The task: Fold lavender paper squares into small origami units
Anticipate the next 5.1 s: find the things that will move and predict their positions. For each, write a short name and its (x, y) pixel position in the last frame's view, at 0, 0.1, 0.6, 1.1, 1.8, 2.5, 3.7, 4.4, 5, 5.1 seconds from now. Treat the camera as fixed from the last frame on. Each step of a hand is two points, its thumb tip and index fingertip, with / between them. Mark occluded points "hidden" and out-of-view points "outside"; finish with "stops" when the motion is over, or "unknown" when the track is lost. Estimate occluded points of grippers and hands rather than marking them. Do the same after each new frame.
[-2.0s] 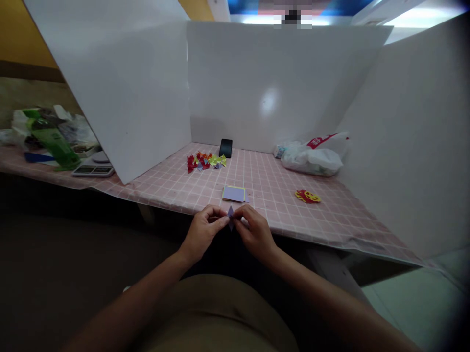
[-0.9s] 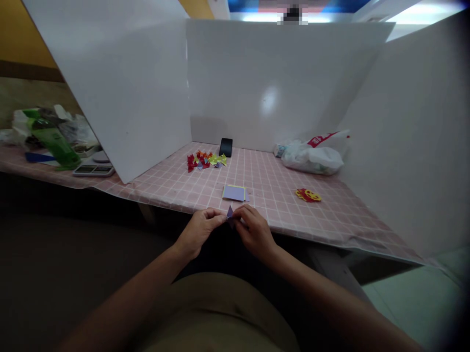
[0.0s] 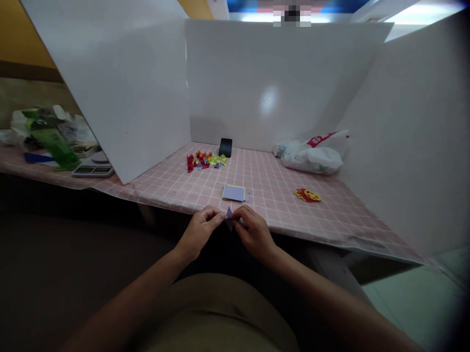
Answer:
small folded lavender origami unit: (229, 217) (229, 217) (228, 218) (229, 218) (228, 219) (221, 209) (206, 171) stops
left hand: (229, 215)/(228, 220) (230, 216)/(228, 220) (228, 216)/(227, 221) (229, 223)/(226, 223) (225, 221)/(224, 219) (222, 211)/(221, 208) (206, 169)/(204, 166) (202, 166)/(203, 166) (213, 168)/(215, 170) (219, 174)/(222, 177)
right hand: (236, 221)/(233, 224) (235, 221)/(232, 223) (235, 221)/(233, 224) (236, 222)/(231, 225) (235, 221)/(232, 224) (239, 213)/(237, 215) (249, 175)/(247, 177) (240, 203)/(236, 191) (243, 202)/(238, 186) (243, 199)/(238, 185)

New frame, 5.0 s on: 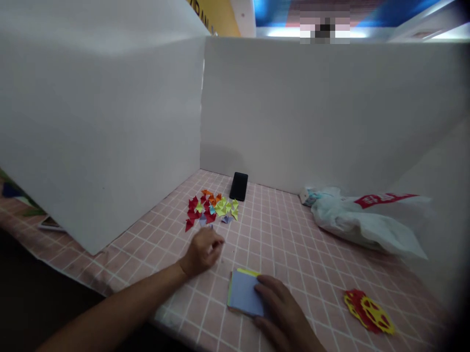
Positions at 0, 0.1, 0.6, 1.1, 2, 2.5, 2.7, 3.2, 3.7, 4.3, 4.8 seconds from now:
lavender paper square: (248, 292) (248, 292) (248, 292) (245, 285) (245, 285) (245, 283) (245, 283) (243, 281) (241, 280) (244, 281) (245, 282)
left hand: (218, 242)/(221, 245) (226, 259)/(231, 263) (226, 261)/(231, 263) (239, 309)/(247, 287) (239, 300)/(241, 290) (234, 294)/(240, 289) (233, 291)/(238, 284) (234, 295)/(238, 288) (233, 287)/(239, 284) (233, 289)/(239, 285) (240, 290)/(244, 283)
right hand: (261, 318)/(255, 290) (261, 313)/(254, 287) (253, 302)/(251, 285) (255, 304)/(255, 296) (253, 302)/(251, 297) (253, 301)/(251, 295) (253, 301)/(252, 293) (248, 294)/(247, 278) (250, 300)/(250, 289) (253, 289)/(247, 284) unknown

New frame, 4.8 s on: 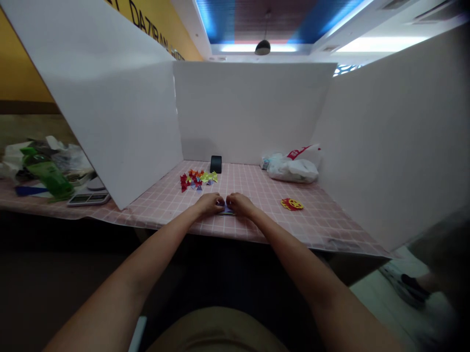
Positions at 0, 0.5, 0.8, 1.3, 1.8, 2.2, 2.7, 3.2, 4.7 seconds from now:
lavender paper square: (225, 206) (227, 206) (227, 202) (223, 219) (221, 237) (224, 245) (222, 246) (223, 248) (220, 252)
left hand: (222, 207)/(225, 206) (229, 210)/(227, 206) (225, 201)/(225, 204) (219, 220)/(221, 223) (216, 236)/(214, 234) (210, 242)/(213, 240) (210, 239)/(212, 241) (219, 243)/(216, 239) (216, 244)/(215, 251)

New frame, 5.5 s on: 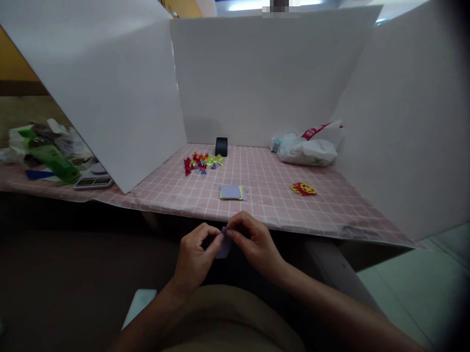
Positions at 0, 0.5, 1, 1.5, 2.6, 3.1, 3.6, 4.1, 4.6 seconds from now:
lavender paper square: (224, 243) (226, 245) (226, 243) (222, 238) (222, 232) (225, 232) (221, 240) (225, 238) (223, 236)
left hand: (221, 234)/(221, 243) (224, 235)/(225, 241) (224, 235)/(224, 243) (220, 233)/(221, 238) (216, 232)/(215, 226) (216, 231)/(215, 230) (224, 235)/(219, 246) stops
right hand: (228, 230)/(229, 232) (230, 229)/(232, 233) (232, 228)/(233, 230) (231, 228)/(234, 230) (233, 223)/(237, 232) (234, 222)/(237, 231) (225, 229)/(228, 235) (225, 228)/(228, 236) (226, 227)/(234, 240)

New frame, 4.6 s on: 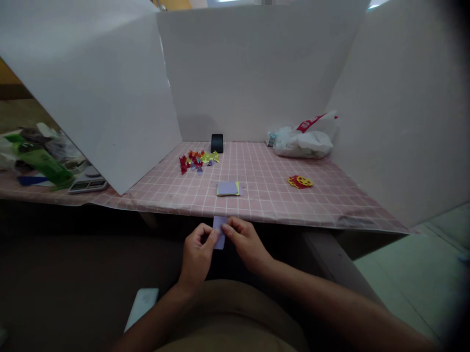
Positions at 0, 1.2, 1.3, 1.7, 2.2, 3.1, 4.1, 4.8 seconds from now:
lavender paper square: (220, 233) (217, 227) (217, 227) (216, 234) (217, 237) stops
left hand: (220, 229)/(216, 241) (214, 226)/(212, 236) (214, 226)/(212, 236) (215, 227)/(213, 236) (217, 230)/(215, 233) (214, 227)/(213, 229) (216, 227)/(216, 227) (216, 227)/(215, 232)
right hand: (222, 223)/(230, 236) (222, 221)/(225, 229) (221, 225)/(224, 231) (222, 221)/(225, 228) (220, 229)/(220, 226) (227, 232)/(221, 234) (226, 229)/(224, 232) (225, 227)/(223, 229)

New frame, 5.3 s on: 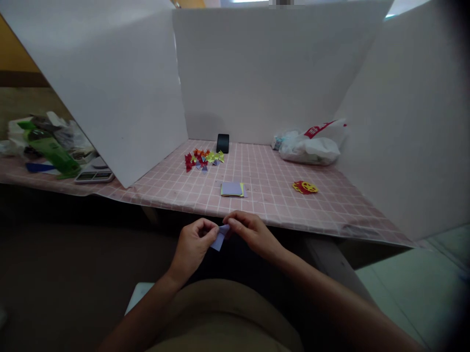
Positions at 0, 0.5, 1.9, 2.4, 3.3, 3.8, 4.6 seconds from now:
lavender paper square: (220, 237) (221, 242) (225, 230) (222, 240) (223, 246) stops
left hand: (221, 227)/(219, 233) (224, 230)/(221, 238) (221, 231)/(220, 233) (221, 233)/(218, 232) stops
right hand: (227, 222)/(225, 227) (223, 230)/(226, 238) (230, 218)/(225, 233) (223, 232)/(222, 231) (221, 239)/(223, 236) (223, 239)/(225, 236) (227, 235)/(225, 236)

